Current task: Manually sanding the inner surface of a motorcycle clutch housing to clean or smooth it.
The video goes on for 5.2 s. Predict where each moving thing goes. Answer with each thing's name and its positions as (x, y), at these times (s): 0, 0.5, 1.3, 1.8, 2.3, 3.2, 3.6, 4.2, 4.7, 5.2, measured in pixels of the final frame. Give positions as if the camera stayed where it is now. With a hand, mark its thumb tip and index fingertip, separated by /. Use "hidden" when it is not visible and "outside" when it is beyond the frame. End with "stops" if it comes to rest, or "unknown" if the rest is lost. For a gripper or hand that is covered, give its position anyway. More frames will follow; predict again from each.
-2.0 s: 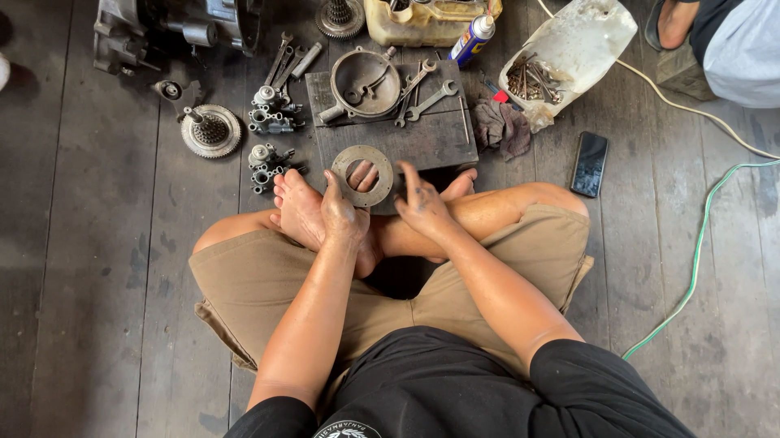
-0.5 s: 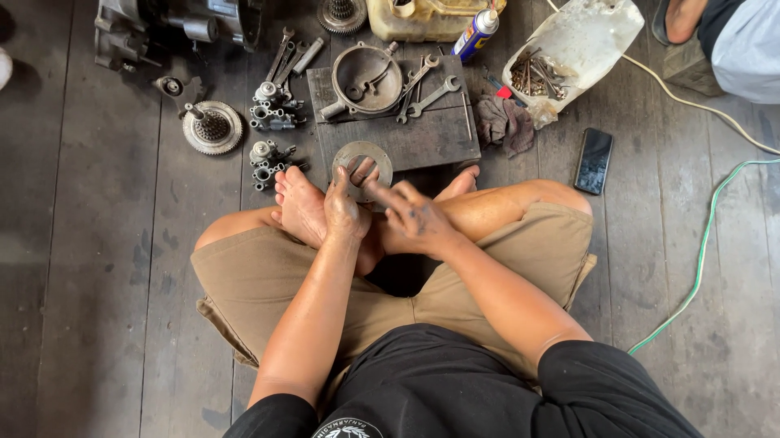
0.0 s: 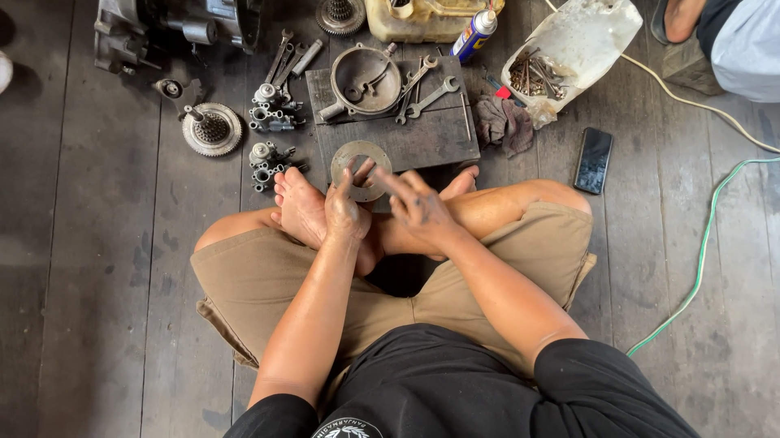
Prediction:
gray sandpaper roll: (386, 186) (393, 179) (390, 183) (386, 182) (376, 202) (375, 204) (375, 202) (382, 186) (376, 200) (390, 182)
right hand: (394, 198)/(380, 171) (399, 191)/(384, 162) (390, 205)/(376, 176) (391, 198)/(380, 170) (382, 212)/(368, 184) (381, 216)/(368, 188) (381, 212)/(369, 183) (388, 202)/(376, 172) (386, 210)/(373, 182) (384, 206)/(374, 178)

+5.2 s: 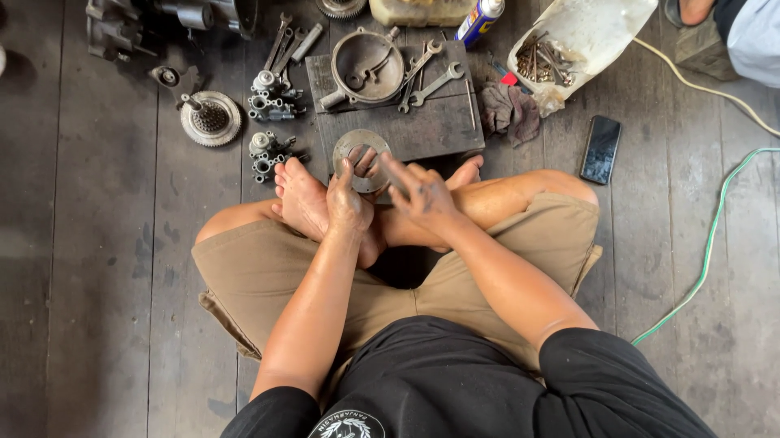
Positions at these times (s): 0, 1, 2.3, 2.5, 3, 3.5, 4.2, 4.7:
gray sandpaper roll: (392, 175) (374, 198) (378, 196) (388, 179) (376, 195) (385, 180) (391, 169) (408, 169)
right hand: (386, 199)/(375, 171) (383, 211)/(369, 182) (384, 206)/(374, 173) (384, 202)/(376, 165) (382, 208)/(371, 175) (385, 196)/(375, 161) (386, 190)/(378, 155) (406, 175)/(400, 143)

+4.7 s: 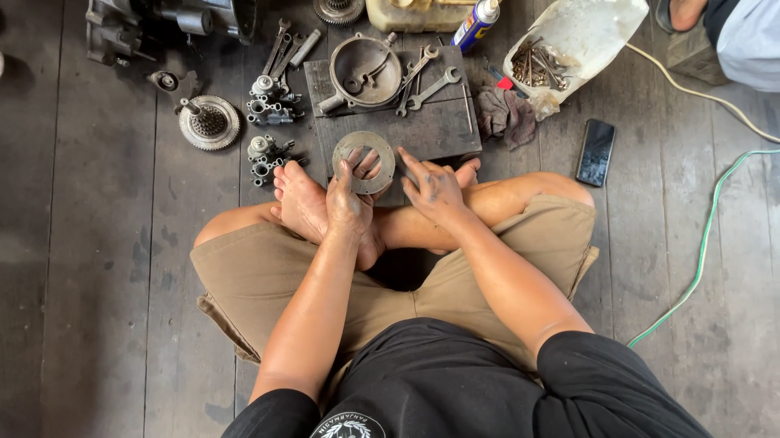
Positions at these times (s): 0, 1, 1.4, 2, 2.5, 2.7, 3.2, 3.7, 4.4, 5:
gray sandpaper roll: (407, 172) (372, 202) (385, 180) (400, 157) (389, 178) (386, 180) (379, 190) (394, 168) (372, 196) (394, 174)
right hand: (404, 178)/(399, 146) (378, 215)/(367, 187) (388, 198)/(381, 163) (399, 175)/(397, 141) (385, 197)/(380, 166) (390, 194)/(383, 161) (383, 200)/(375, 168) (388, 185)/(383, 151) (379, 210)/(368, 179) (395, 189)/(388, 159)

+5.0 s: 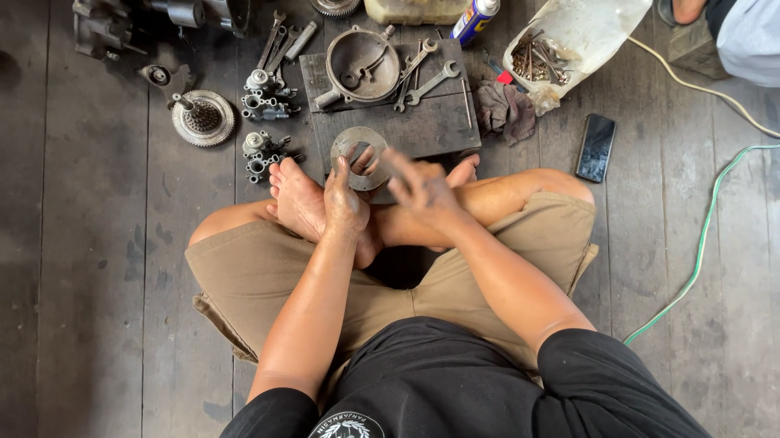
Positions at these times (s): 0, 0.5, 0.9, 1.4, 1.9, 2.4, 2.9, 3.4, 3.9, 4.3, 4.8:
gray sandpaper roll: (391, 170) (375, 184) (395, 154) (398, 153) (368, 195) (380, 180) (368, 194) (382, 183) (374, 192) (384, 178) (384, 178)
right hand: (392, 186)/(384, 156) (381, 195)/(371, 162) (394, 174)/(388, 140) (395, 173)/(391, 141) (374, 206)/(363, 179) (384, 191)/(377, 161) (379, 203)/(367, 179) (382, 195)/(373, 166) (378, 205)/(367, 174) (383, 197)/(376, 163) (380, 197)/(374, 163)

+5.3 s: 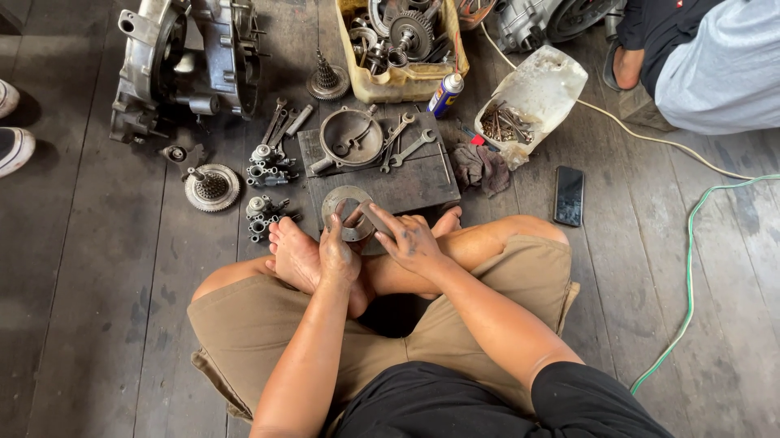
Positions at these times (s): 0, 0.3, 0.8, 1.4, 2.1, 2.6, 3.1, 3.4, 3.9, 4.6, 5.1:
gray sandpaper roll: (375, 221) (371, 227) (363, 249) (371, 228) (367, 236) (364, 241) (362, 242) (369, 239) (366, 245) (370, 236) (383, 224)
right hand: (379, 234)/(371, 206) (374, 243)/(364, 216) (368, 259)/(354, 232) (374, 244)/(363, 218) (376, 244)/(365, 217) (375, 248)/(363, 222) (373, 250)/(360, 224) (375, 249)/(361, 221) (375, 249)/(360, 221) (375, 252)/(360, 223) (381, 235)/(370, 208)

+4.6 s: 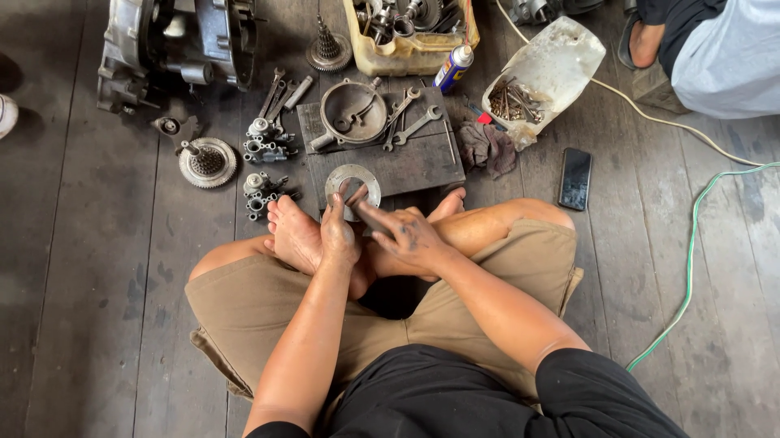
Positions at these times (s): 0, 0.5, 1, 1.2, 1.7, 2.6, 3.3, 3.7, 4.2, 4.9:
gray sandpaper roll: (370, 219) (384, 207) (374, 211) (370, 217) (367, 207) (379, 206) (390, 208) (374, 234) (379, 230) (389, 215)
left hand: (333, 196)/(343, 180) (333, 195)/(342, 180) (332, 195)/(341, 181) (332, 195)/(341, 180) (327, 186)/(337, 172) (346, 199)/(344, 188) (348, 204)/(365, 187) (350, 204)/(360, 192) (357, 208)/(364, 189) (350, 202)/(360, 190)
right hand: (376, 235)/(360, 205) (382, 218)/(371, 189) (373, 231)/(363, 203) (374, 231)/(361, 202) (374, 221)/(363, 193) (381, 222)/(370, 193) (390, 228)/(377, 200) (381, 239)/(366, 211) (383, 235)/(373, 206) (380, 236)/(370, 204)

